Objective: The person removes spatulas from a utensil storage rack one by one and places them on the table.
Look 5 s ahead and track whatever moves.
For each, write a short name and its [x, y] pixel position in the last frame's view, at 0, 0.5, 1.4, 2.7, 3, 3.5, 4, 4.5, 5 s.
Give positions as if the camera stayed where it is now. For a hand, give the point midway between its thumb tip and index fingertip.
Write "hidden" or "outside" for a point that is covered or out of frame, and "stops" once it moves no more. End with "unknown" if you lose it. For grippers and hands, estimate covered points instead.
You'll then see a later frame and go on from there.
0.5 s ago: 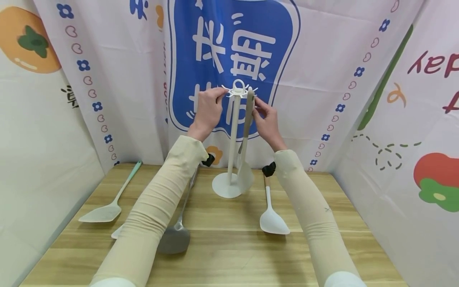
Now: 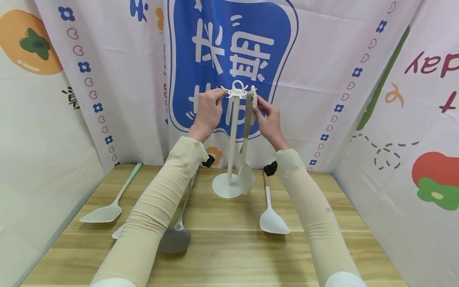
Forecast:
white spatula with steel neck: [244, 143] [246, 142] [251, 140] [259, 142] [261, 143] [268, 146] [276, 151] [283, 158] [288, 166]
right hand: [248, 100] [250, 99] [254, 103] [260, 110] [262, 110] [265, 112] [271, 116] [277, 121] [282, 128]

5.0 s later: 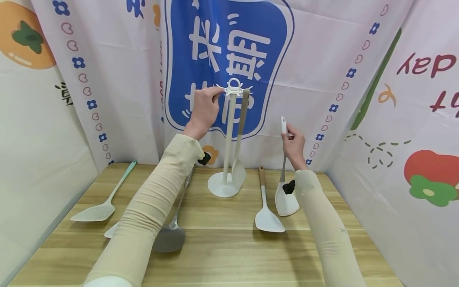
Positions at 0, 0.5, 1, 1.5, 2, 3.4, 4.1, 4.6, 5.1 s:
white spatula with steel neck: [284, 164] [291, 169] [293, 173] [298, 178] [300, 183] [293, 189] [292, 191] [289, 196] [288, 198]
right hand: [278, 127] [279, 130] [281, 133] [281, 136] [282, 141] [280, 157] [278, 160] [278, 169] [277, 173]

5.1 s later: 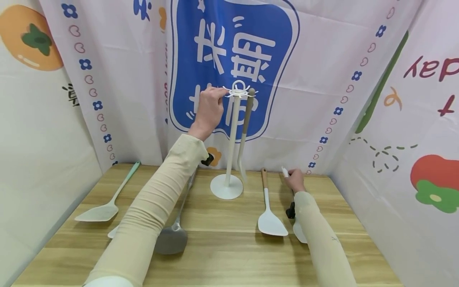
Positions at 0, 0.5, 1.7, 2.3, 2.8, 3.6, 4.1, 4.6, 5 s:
white spatula with steel neck: [293, 202] [290, 202] [279, 224] stops
right hand: [281, 175] [281, 179] [275, 155] [251, 127] [242, 115] [238, 115] [240, 114] [242, 113] [247, 112]

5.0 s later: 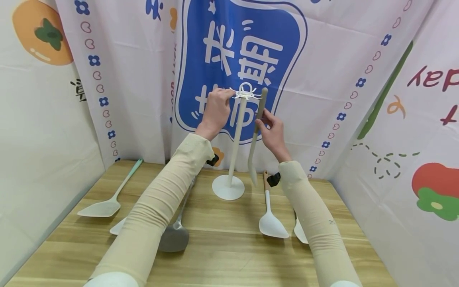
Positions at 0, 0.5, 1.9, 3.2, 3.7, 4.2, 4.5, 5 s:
spatula with gray-brown handle: [255, 138] [259, 139] [273, 149] [288, 157] [295, 160] [301, 165] [305, 167] [312, 172]
right hand: [253, 113] [257, 115] [269, 124] [285, 132] [291, 134] [296, 136] [300, 137] [307, 142]

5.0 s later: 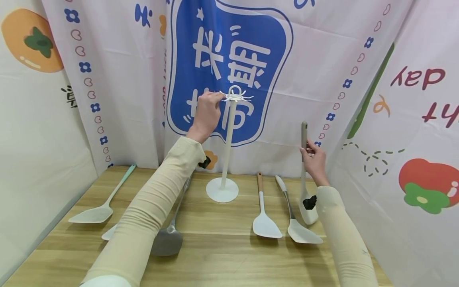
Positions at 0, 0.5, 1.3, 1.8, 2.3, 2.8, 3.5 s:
spatula with gray-brown handle: [303, 172] [311, 179] [315, 190] [316, 196] [316, 200] [314, 202] [311, 204]
right hand: [297, 142] [304, 149] [306, 159] [305, 165] [303, 174] [302, 180] [299, 187]

